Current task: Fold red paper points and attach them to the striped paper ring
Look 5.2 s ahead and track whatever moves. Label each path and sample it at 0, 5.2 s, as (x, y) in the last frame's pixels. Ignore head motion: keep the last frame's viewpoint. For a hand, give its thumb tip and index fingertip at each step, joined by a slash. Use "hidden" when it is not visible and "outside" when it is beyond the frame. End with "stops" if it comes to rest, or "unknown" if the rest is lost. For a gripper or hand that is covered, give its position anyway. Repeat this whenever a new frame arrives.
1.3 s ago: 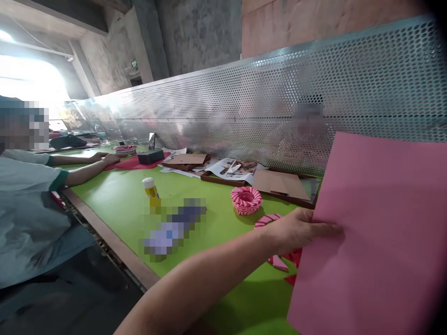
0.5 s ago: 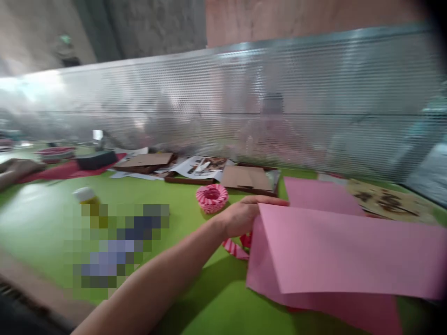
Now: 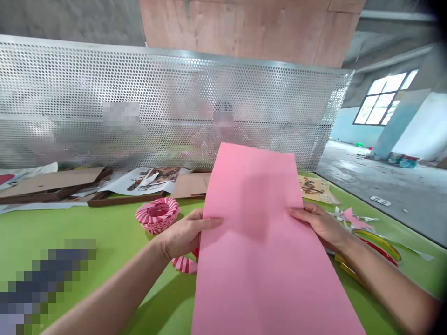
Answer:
large pink paper sheet: (257, 240) (257, 188)
left hand: (224, 219)/(235, 217) (231, 168)/(243, 169)
right hand: (289, 211)/(284, 212) (287, 194)/(274, 183)

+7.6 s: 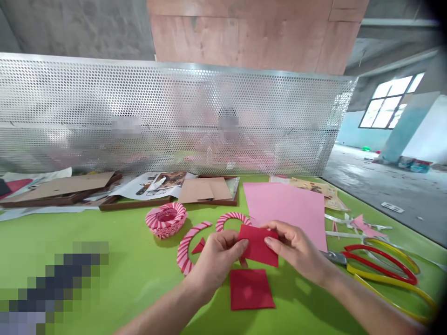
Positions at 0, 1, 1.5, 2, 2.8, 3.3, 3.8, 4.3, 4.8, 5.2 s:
single red paper square: (259, 245) (265, 247) (270, 249) (272, 251) (275, 253) (272, 247) (265, 233) (260, 251) stops
left hand: (253, 240)/(256, 249) (250, 245)/(258, 242) (253, 249)/(263, 249) (255, 254)/(265, 256) (256, 257)/(266, 261) (256, 259)/(268, 257) (258, 256)/(268, 245) (257, 243)/(262, 257) (256, 248)/(259, 269) (261, 253)/(260, 264)
right hand: (267, 240)/(259, 234) (283, 240)/(276, 239) (286, 238)/(282, 242) (287, 241)/(285, 244) (291, 243)/(291, 250) (290, 230)/(280, 227) (271, 239)/(268, 249) (266, 245)/(273, 259) (267, 244)/(265, 262) (261, 255)/(266, 267)

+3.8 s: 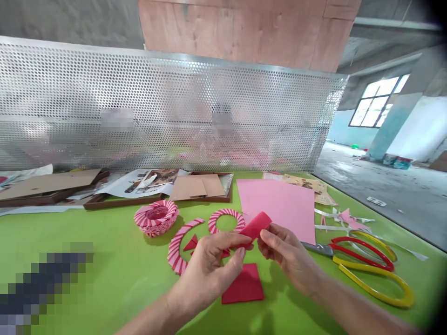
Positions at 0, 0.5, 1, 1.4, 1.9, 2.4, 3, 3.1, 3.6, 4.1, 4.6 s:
single red paper square: (255, 229) (251, 247) (249, 246) (248, 245) (249, 245) (252, 249) (257, 273) (258, 273) (240, 253) (255, 246) (255, 257)
left hand: (247, 252)/(258, 240) (247, 238)/(252, 252) (246, 243)/(249, 264) (251, 248)/(250, 259) (248, 243)/(249, 256) (248, 249)/(249, 265) (246, 272)/(246, 286) (246, 273)/(248, 286) (237, 249)/(233, 259) (239, 247)/(235, 259) (253, 257)/(247, 274)
right hand: (261, 235)/(258, 244) (256, 241)/(262, 254) (257, 240)/(255, 257) (251, 250)/(256, 262) (251, 249)/(257, 261) (251, 248)/(252, 255) (254, 267)/(252, 272) (255, 268)/(251, 276) (271, 226)/(263, 234) (266, 227)/(268, 244) (260, 239)/(259, 250)

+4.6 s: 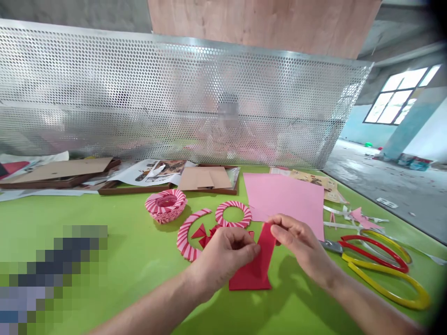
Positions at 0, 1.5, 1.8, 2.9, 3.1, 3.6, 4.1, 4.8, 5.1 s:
single red paper square: (264, 248) (257, 249) (258, 249) (256, 234) (259, 236) (263, 246) (263, 257) (259, 254) (245, 245)
left hand: (262, 248)/(256, 263) (253, 238)/(257, 253) (257, 236)/(258, 254) (260, 241)/(260, 251) (260, 243)/(260, 254) (261, 252)/(256, 267) (263, 246)/(262, 261) (259, 240)/(256, 258) (242, 232)/(240, 251)
right hand: (270, 231)/(268, 242) (270, 247)/(254, 241) (270, 246)/(254, 240) (259, 245)/(263, 260) (263, 243)/(257, 242) (268, 240)/(268, 249) (266, 245)/(269, 261) (264, 239)/(261, 254) (246, 229)/(248, 243)

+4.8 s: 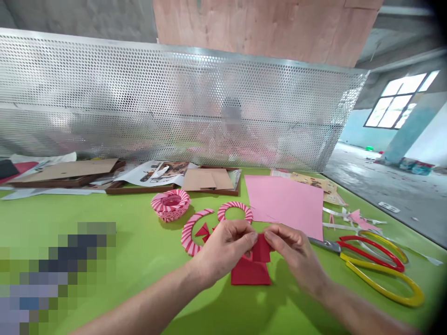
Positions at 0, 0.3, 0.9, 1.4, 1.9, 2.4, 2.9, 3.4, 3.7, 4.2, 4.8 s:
single red paper square: (261, 248) (247, 240) (233, 238) (228, 232) (229, 233) (231, 230) (232, 228) (233, 231) (230, 233) (221, 228) (221, 229)
left hand: (260, 235)/(258, 252) (245, 227)/(243, 245) (232, 230)/(229, 243) (229, 229)/(224, 245) (226, 226)/(224, 236) (225, 227)/(223, 239) (225, 228)/(227, 240) (232, 235)/(232, 243) (230, 232)/(230, 243) (221, 226)/(225, 234) (225, 227)/(228, 235)
right hand: (265, 235)/(263, 249) (248, 226)/(250, 238) (235, 226)/(237, 238) (239, 224)/(231, 222) (234, 233)/(228, 224) (230, 242)/(227, 221) (235, 236)/(228, 219) (233, 235)/(235, 242) (230, 239)/(234, 251) (239, 233)/(235, 222) (240, 246)/(230, 248)

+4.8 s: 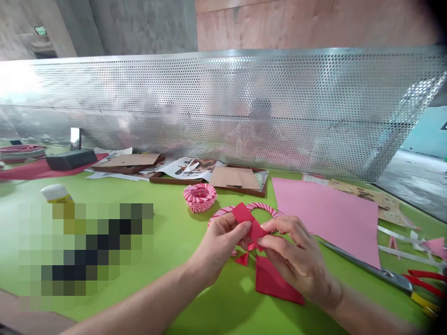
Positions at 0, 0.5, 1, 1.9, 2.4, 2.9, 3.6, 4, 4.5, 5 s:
single red paper square: (249, 224) (247, 226) (251, 227) (252, 229) (249, 228) (252, 227) (256, 230) (261, 237) (257, 244) (257, 240)
left hand: (253, 223)/(255, 232) (258, 229)/(256, 239) (254, 223)/(260, 243) (269, 239)/(270, 249) (267, 236)/(264, 249) (263, 234)/(268, 240) (253, 225)/(250, 237) (260, 236)/(256, 249) (258, 233)/(256, 242) (254, 228)/(253, 238)
right hand: (270, 247)/(259, 246) (268, 242)/(264, 242) (266, 226)/(268, 237) (266, 228)/(270, 239) (264, 227)/(263, 224) (261, 229)/(262, 247) (260, 233)/(255, 232) (261, 237)/(260, 237) (269, 243)/(255, 236) (276, 237)/(256, 226)

